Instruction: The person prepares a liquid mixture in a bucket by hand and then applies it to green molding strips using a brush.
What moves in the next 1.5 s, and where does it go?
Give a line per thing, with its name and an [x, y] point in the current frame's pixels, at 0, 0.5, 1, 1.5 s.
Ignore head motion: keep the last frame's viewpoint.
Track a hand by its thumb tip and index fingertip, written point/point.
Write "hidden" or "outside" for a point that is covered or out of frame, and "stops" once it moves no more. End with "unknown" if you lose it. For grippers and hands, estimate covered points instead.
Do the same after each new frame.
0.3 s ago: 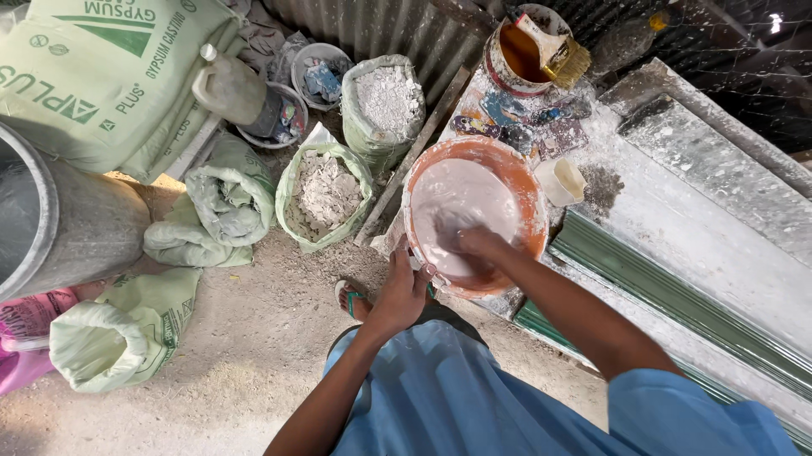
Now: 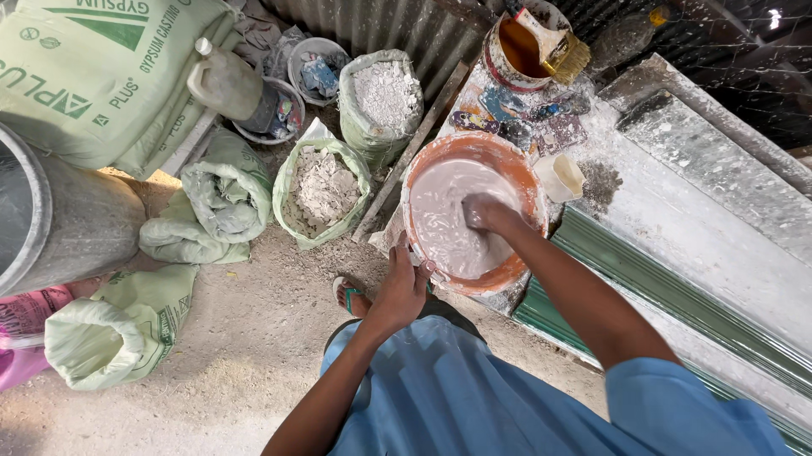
right hand: [468, 229]/[468, 222] [446, 255]/[453, 242] [468, 231]/[463, 229] [456, 238]/[465, 246]

